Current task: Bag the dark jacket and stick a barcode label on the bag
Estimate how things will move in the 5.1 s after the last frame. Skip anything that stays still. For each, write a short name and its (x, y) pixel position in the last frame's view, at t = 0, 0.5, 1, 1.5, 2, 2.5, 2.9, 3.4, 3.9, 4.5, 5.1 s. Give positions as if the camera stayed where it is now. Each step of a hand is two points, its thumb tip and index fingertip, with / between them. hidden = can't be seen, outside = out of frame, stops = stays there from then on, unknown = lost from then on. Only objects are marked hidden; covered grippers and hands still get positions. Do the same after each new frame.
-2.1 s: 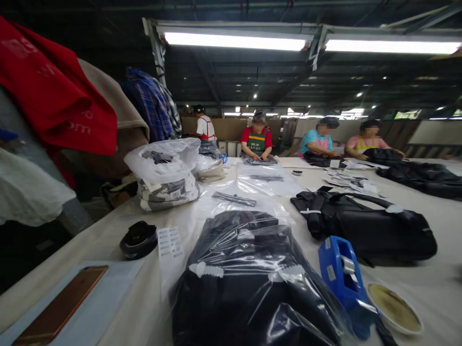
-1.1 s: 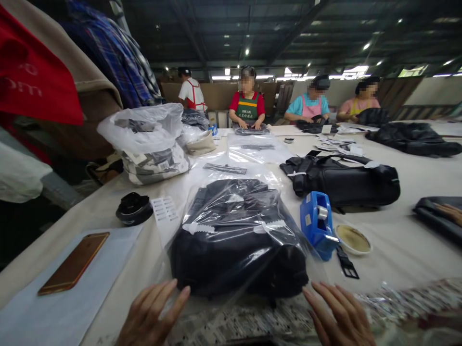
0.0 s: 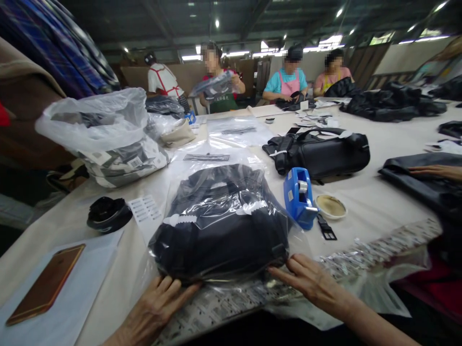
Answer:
black item in a clear plastic bag: (220, 226) (218, 225) (219, 221) (218, 222) (216, 224) (215, 215) (215, 215) (217, 217) stops
left hand: (173, 292)/(198, 281) (248, 272)/(263, 257) (246, 270)/(261, 247) (248, 263)/(263, 246) (246, 254)/(250, 247) (237, 236)/(245, 239) (236, 235)/(245, 238) (238, 239)/(246, 243) (249, 265)/(254, 246) (243, 255)/(262, 251) (244, 264)/(259, 257)
right hand: (291, 274)/(269, 269) (289, 274)/(268, 267) (306, 282)/(285, 272) (300, 276)/(286, 265) (303, 261)/(308, 251) (279, 251)/(281, 246) (276, 243)/(268, 245) (267, 252)/(264, 257) (273, 296)/(272, 301) (287, 279)/(272, 273) (285, 271)/(272, 268)

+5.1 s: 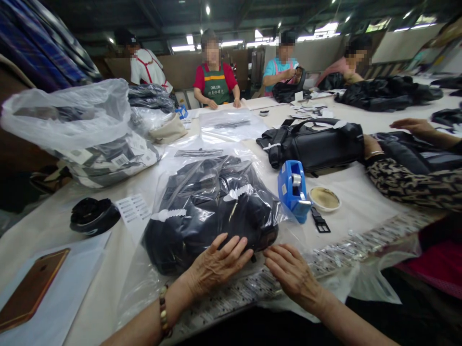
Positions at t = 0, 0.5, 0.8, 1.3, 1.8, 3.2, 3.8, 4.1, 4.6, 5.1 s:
strip of clear tape: hidden hidden hidden hidden hidden (303, 202) (312, 223) (287, 270) (256, 247) (253, 251)
left hand: (235, 262)/(250, 254) (246, 266)/(246, 258) (242, 257)/(242, 258) (242, 252)/(240, 258) (243, 253)/(254, 252) (243, 251)/(254, 250) (244, 252)/(253, 251) (243, 251)/(252, 251) (244, 254)/(249, 253) (245, 252)/(249, 255)
right hand: (276, 267)/(264, 264) (271, 249)/(271, 255) (272, 246)/(272, 253) (271, 244)/(274, 253) (272, 242)/(277, 250) (306, 200)/(306, 206) (313, 223)/(314, 228) (296, 267)/(295, 276) (266, 249)/(264, 258) (259, 247)/(263, 253)

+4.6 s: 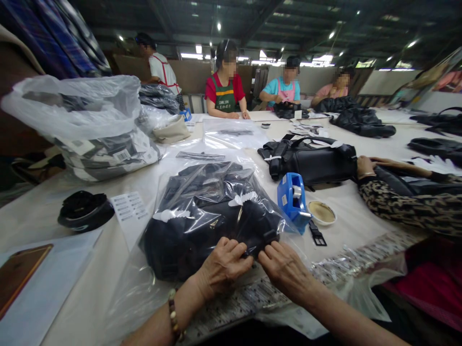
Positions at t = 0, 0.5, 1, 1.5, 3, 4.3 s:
left hand: (247, 261)/(251, 261) (247, 260)/(251, 263) (247, 261)/(249, 263) (248, 262)/(248, 264) (248, 262)/(245, 265) (145, 306)/(156, 300)
right hand: (268, 258)/(265, 267) (260, 256)/(264, 262) (269, 256)/(267, 262) (271, 252)/(271, 258) (269, 273)/(257, 256) (264, 275)/(253, 258)

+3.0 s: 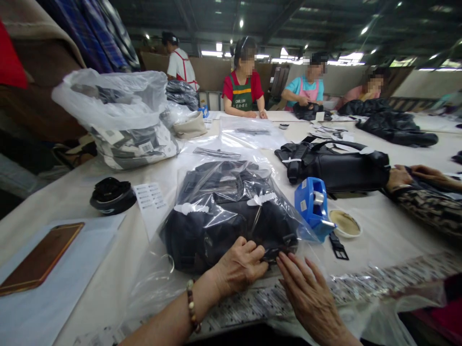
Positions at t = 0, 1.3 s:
left hand: (263, 264)/(259, 267) (162, 293)/(171, 289)

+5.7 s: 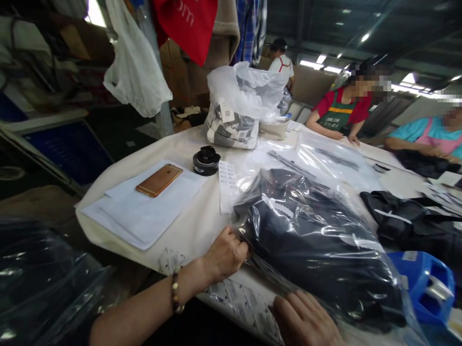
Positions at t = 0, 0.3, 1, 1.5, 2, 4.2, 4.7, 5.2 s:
black item in a clear plastic bag: (312, 243) (306, 241) (299, 235) (298, 233) (297, 233) hidden hidden (325, 243)
right hand: (279, 308)/(276, 317) (265, 271)/(259, 285) (254, 256)/(258, 275) (254, 258)/(258, 274) (259, 266)/(259, 268) unknown

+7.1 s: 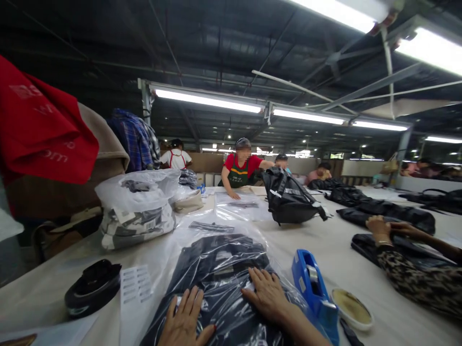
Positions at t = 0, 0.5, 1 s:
right hand: (242, 289)/(248, 271) (213, 263)/(220, 246) (210, 273)/(219, 256)

